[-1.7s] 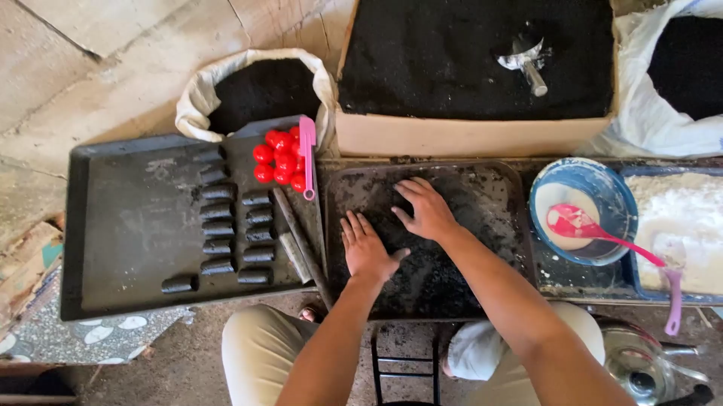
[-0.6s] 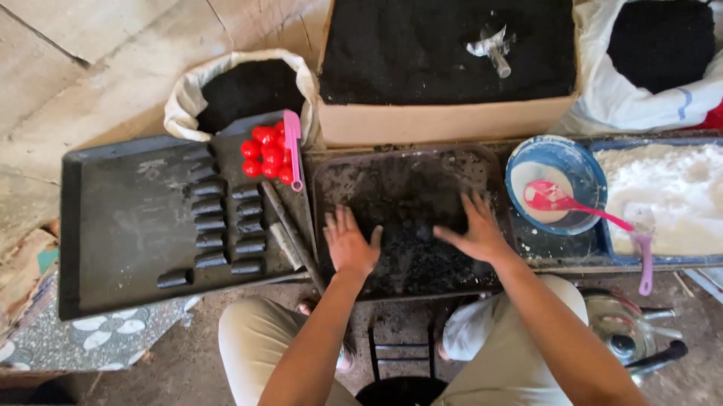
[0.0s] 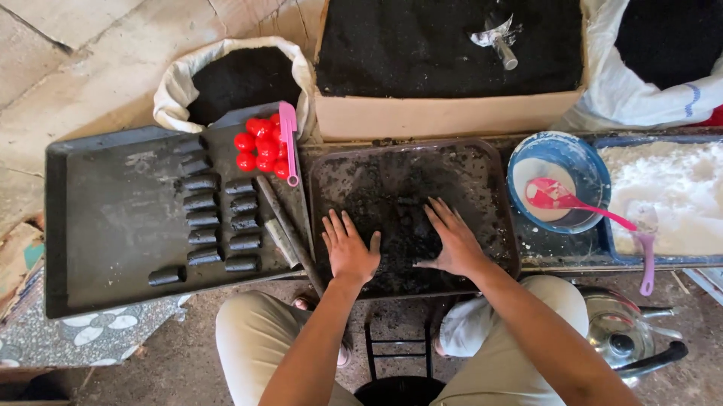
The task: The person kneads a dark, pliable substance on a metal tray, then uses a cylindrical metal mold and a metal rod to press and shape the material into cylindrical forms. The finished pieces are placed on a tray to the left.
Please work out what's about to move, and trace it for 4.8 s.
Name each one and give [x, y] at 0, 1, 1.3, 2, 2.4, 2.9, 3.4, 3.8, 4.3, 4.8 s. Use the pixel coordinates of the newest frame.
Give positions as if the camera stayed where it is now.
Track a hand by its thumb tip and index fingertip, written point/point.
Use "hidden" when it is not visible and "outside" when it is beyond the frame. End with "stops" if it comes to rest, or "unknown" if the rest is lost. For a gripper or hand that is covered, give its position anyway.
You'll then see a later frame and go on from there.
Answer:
black crumbly charcoal dough: [402, 235] [392, 211] [396, 210] [401, 203] [405, 222] [409, 238] [403, 241] [392, 225] [399, 223] [401, 224]
left hand: [378, 232]/[343, 213] [370, 204]/[349, 189] [374, 195]/[363, 179] [370, 185]/[370, 173] [401, 171]/[396, 165] [407, 292]/[401, 214] [391, 290]/[400, 211] [371, 226]/[378, 208] [375, 238]/[338, 234] [390, 232]/[356, 216]
right hand: [416, 268]/[423, 203] [407, 194]/[410, 164] [406, 195]/[409, 165] [419, 192]/[417, 171] [409, 192]/[398, 174] [420, 282]/[411, 208] [411, 287]/[400, 223] [416, 243]/[400, 220] [423, 211]/[416, 190] [419, 217]/[420, 191]

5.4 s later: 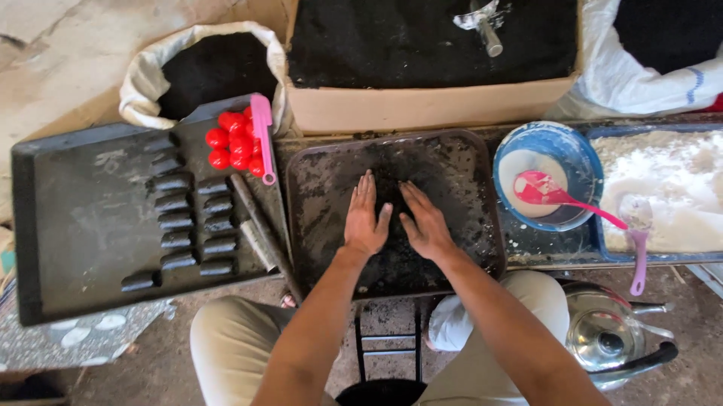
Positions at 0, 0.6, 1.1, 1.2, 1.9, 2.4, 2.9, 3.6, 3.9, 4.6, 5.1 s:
black crumbly charcoal dough: [392, 217] [401, 232] [393, 224] [391, 222] [382, 207] [380, 210] [396, 203] [396, 215] [397, 216] [390, 220] [388, 201]
left hand: [390, 204]/[372, 174] [382, 292]/[371, 206] [402, 273]/[372, 201] [392, 258]/[370, 198] [388, 216]/[351, 193] [384, 213]/[352, 191] [381, 193]/[365, 167] [388, 191]/[390, 185] [387, 189]/[391, 193] [375, 201]/[380, 214] [360, 191]/[360, 196]
right hand: [401, 211]/[401, 184] [437, 290]/[421, 206] [403, 273]/[397, 200] [404, 265]/[397, 199] [382, 172]/[381, 152] [387, 198]/[375, 187] [414, 208]/[429, 175] [382, 245]/[387, 184] [387, 238]/[391, 191] [386, 230]/[389, 198] [385, 214]/[400, 177]

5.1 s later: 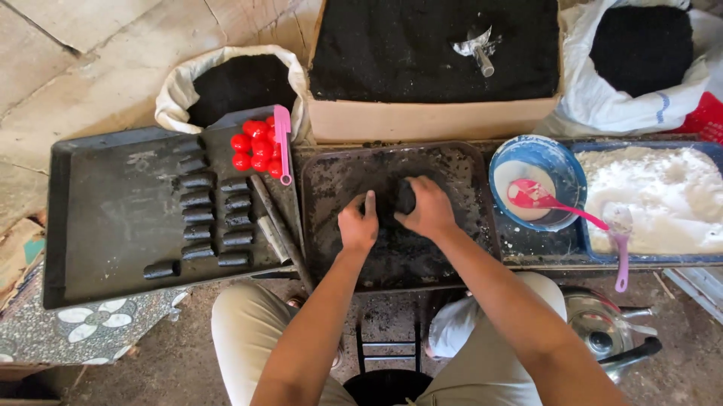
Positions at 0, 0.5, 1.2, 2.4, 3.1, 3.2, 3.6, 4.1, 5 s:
left hand: [371, 192]/[370, 199] [373, 209]/[363, 200] [415, 236]/[371, 195] [389, 203]/[375, 181] [384, 196]/[376, 184] [382, 196]/[377, 184] [385, 191]/[377, 187] [395, 200]/[372, 194] [379, 195]/[361, 195]
right hand: [393, 214]/[406, 181] [399, 208]/[402, 189] [400, 202]/[402, 174] [402, 262]/[408, 189] [391, 239]/[385, 186] [385, 237]/[384, 187] [385, 225]/[385, 189] [382, 224]/[384, 194] [398, 202]/[401, 187]

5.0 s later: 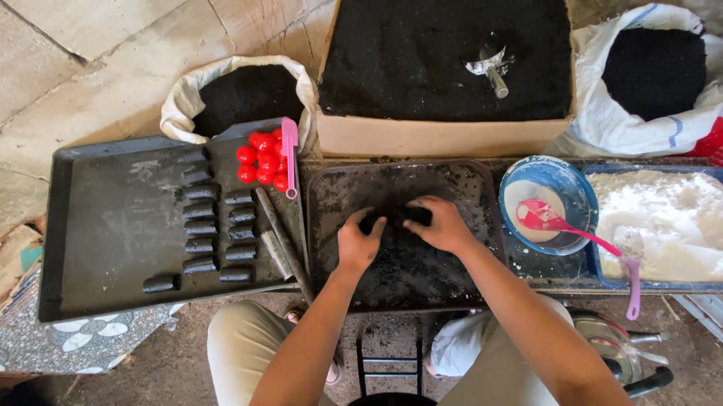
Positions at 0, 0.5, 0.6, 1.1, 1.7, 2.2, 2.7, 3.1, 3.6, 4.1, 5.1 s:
left hand: [385, 213]/[367, 211] [387, 226]/[386, 203] [385, 226]/[380, 204] [384, 224]/[381, 210] [382, 221]/[383, 216] [370, 218]/[378, 232] [374, 207]/[381, 219] [374, 226]/[366, 213] [396, 236]/[377, 210] [390, 213]/[382, 209] [366, 223]/[370, 224]
right hand: [405, 222]/[408, 205] [425, 229]/[434, 200] [403, 234]/[414, 194] [385, 269]/[379, 210] [385, 239]/[386, 218] [387, 225]/[390, 223] [395, 221]/[408, 200] [421, 215]/[418, 201] [390, 240]/[383, 198] [392, 225]/[388, 210] [408, 236]/[401, 211]

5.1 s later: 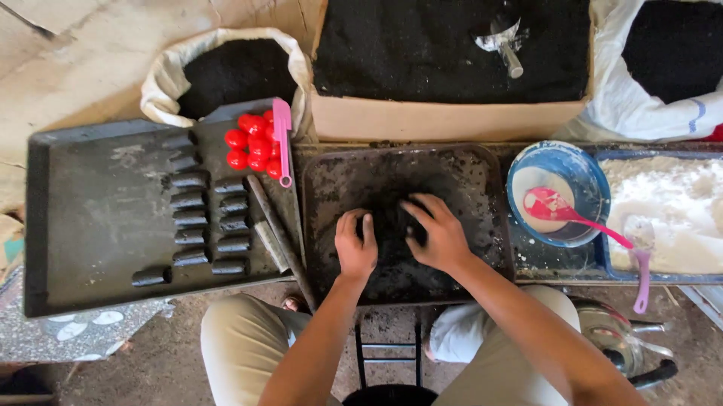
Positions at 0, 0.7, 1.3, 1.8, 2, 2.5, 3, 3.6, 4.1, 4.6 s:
black crumbly charcoal dough: [392, 223] [399, 219] [397, 218] [416, 219] [409, 217] [407, 221] [402, 224] [402, 222] [407, 228] [398, 224]
left hand: [366, 215]/[369, 217] [404, 225]/[384, 199] [387, 211]/[392, 217] [401, 202]/[393, 182] [399, 202]/[394, 186] [398, 210]/[395, 196] [393, 239]/[360, 229] [397, 219]/[379, 194] [364, 234]/[340, 219] [365, 228]/[344, 210]
right hand: [410, 229]/[403, 203] [406, 215]/[410, 188] [401, 211]/[400, 207] [434, 221]/[445, 197] [414, 217]/[431, 190] [412, 216]/[417, 193] [409, 199]/[406, 175] [415, 224]/[409, 198] [410, 260]/[452, 207] [383, 258]/[415, 192]

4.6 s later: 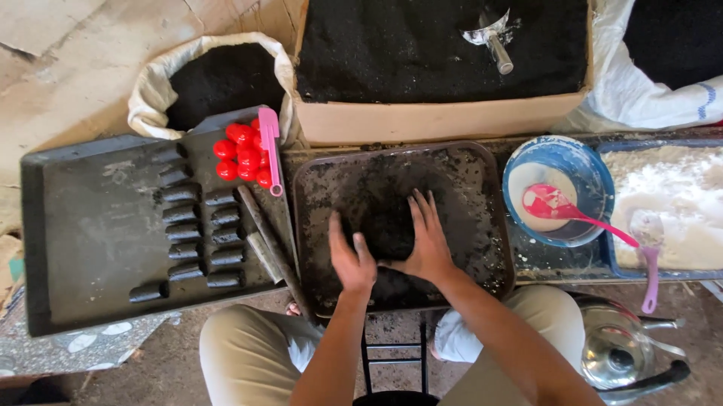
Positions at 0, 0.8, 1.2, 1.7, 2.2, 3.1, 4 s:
left hand: [357, 234]/[335, 216] [375, 190]/[364, 167] [392, 212]/[388, 191] [409, 222]/[392, 200] [397, 215]/[392, 204] [396, 212]/[395, 204] [391, 208]/[389, 196]
right hand: [377, 264]/[407, 195] [420, 214]/[427, 184] [384, 272]/[395, 199] [380, 259]/[394, 202] [378, 257]/[393, 209] [379, 251]/[396, 209] [388, 260]/[392, 205]

